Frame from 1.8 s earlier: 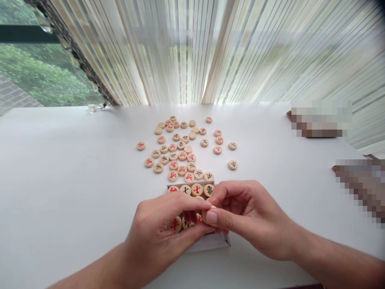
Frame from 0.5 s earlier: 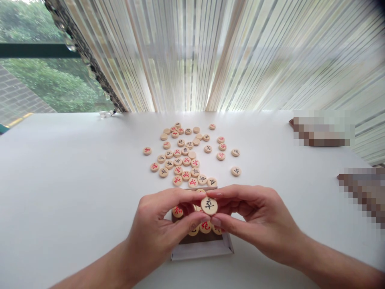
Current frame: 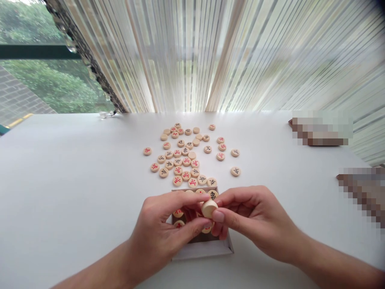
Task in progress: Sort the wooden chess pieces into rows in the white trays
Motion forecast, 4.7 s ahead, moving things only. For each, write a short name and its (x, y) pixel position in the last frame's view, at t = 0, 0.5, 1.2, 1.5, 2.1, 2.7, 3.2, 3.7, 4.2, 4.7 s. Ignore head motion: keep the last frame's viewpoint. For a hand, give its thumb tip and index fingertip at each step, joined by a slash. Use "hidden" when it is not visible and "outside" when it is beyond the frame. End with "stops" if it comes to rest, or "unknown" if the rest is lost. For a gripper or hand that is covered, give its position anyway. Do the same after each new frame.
round wooden chess piece with black 卒: (210, 209) (214, 219) (212, 217) (215, 220) (213, 219) (217, 223) (215, 222) (215, 223) (215, 221) (211, 210)
left hand: (209, 221)/(211, 200) (214, 227)/(220, 211) (218, 228)/(218, 211) (214, 228)/(224, 215) (217, 230)/(217, 214) (219, 234)/(217, 220) (221, 234)/(218, 214) (220, 233)/(222, 218) (217, 228)/(221, 216) (207, 216)/(209, 209)
right hand: (208, 231)/(204, 218) (202, 244)/(210, 228) (211, 239)/(215, 226) (203, 244)/(215, 230) (217, 210)/(214, 226) (202, 245)/(215, 237) (213, 221)/(219, 235) (208, 242)/(217, 238) (206, 246)/(211, 229) (211, 227)/(212, 213)

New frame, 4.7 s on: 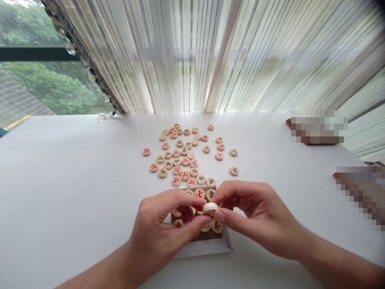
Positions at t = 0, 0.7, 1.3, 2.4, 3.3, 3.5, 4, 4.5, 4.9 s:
round wooden chess piece with black 卒: (210, 209) (219, 226) (222, 226) (219, 225) stops
round wooden chess piece with red 兵: (219, 156) (219, 156) (219, 156) (219, 156) (219, 156) (219, 156) (219, 167) (206, 160) (192, 152)
left hand: (206, 214)/(207, 207) (207, 225)/(220, 232) (192, 202)/(205, 202) (193, 200)/(203, 199) (148, 155)/(149, 151) (163, 166)/(165, 163) (173, 177)/(180, 176) (180, 161)/(185, 159) (191, 156)/(192, 151)
right hand: (209, 225)/(211, 212) (217, 239)/(214, 226) (227, 233)/(219, 230) (227, 230)/(220, 232) (233, 154)/(231, 154) (225, 159)/(221, 153) (218, 168)/(212, 163) unknown

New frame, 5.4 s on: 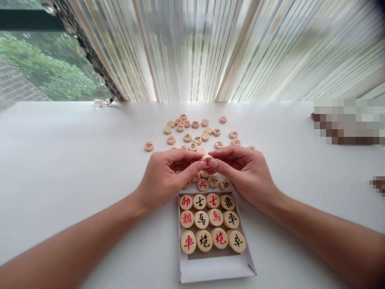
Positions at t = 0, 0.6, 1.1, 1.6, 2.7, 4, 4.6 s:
round wooden chess piece with red 兵: (208, 162) (210, 168) (209, 167) (208, 162) (212, 170) (212, 173) (209, 167)
left hand: (208, 166)/(209, 157) (207, 169)/(213, 163) (204, 168)/(213, 161) (205, 170)/(208, 153) (212, 179)/(212, 163) (210, 182)/(212, 172) (207, 176)/(206, 161)
right hand: (207, 165)/(209, 157) (206, 173)/(210, 165) (209, 171)/(209, 162) (211, 165)/(209, 155) (210, 173)/(204, 172) (202, 188)/(206, 178) (208, 176)/(207, 155)

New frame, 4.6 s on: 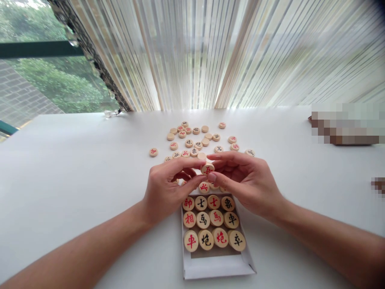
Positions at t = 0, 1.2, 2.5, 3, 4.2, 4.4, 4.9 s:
round wooden chess piece with red 兵: (208, 170) (208, 171) (211, 180) (211, 181) (211, 225) (203, 266) (200, 267)
left hand: (208, 179)/(206, 165) (209, 180)/(209, 162) (211, 184)/(213, 177) (213, 187)/(213, 177) (191, 169)/(205, 168) (191, 171)/(205, 170) (192, 170)/(206, 172)
right hand: (208, 178)/(206, 160) (206, 179)/(203, 176) (202, 187)/(217, 195) (206, 183)/(214, 195) (211, 227)/(217, 225) (204, 270)/(210, 269) (199, 272)/(206, 268)

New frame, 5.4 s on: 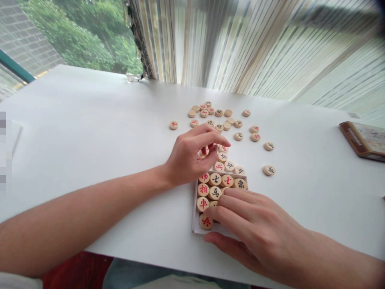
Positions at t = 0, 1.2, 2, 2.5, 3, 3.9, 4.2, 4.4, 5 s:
round wooden chess piece with red 兵: (206, 222) (198, 224) (202, 219) stops
round wooden chess piece with red 兵: (223, 149) hidden hidden (230, 151) (236, 155) stops
left hand: (214, 146)/(230, 150) (214, 147)/(231, 151) (209, 139)/(221, 139) (208, 139)/(222, 139) (208, 140)/(223, 141) (230, 156)/(229, 157) (228, 155)/(231, 154) (230, 155)/(233, 152) (231, 156)/(235, 155)
right hand: (209, 227)/(213, 230) (218, 232)/(214, 234) (239, 152)/(222, 150) (239, 155)/(224, 151) (235, 158)/(234, 158) (236, 165)/(233, 150) (233, 162)/(231, 148) (234, 161)/(233, 151) (232, 161)/(233, 152)

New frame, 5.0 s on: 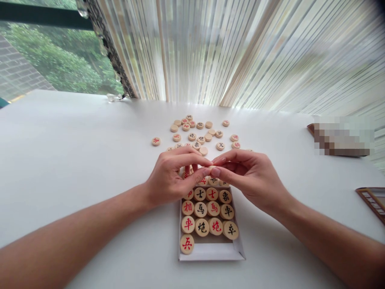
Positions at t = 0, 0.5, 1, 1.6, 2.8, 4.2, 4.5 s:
left hand: (210, 171)/(214, 169) (206, 168)/(212, 157) (210, 172)/(213, 157) (214, 180)/(215, 172) (214, 177)/(216, 172) (210, 171)/(212, 159) (212, 170)/(213, 158)
right hand: (209, 178)/(212, 167) (214, 164)/(211, 159) (213, 170)/(209, 156) (208, 178)/(211, 175) (208, 182)/(212, 175) (211, 178)/(210, 158) (211, 181)/(209, 158)

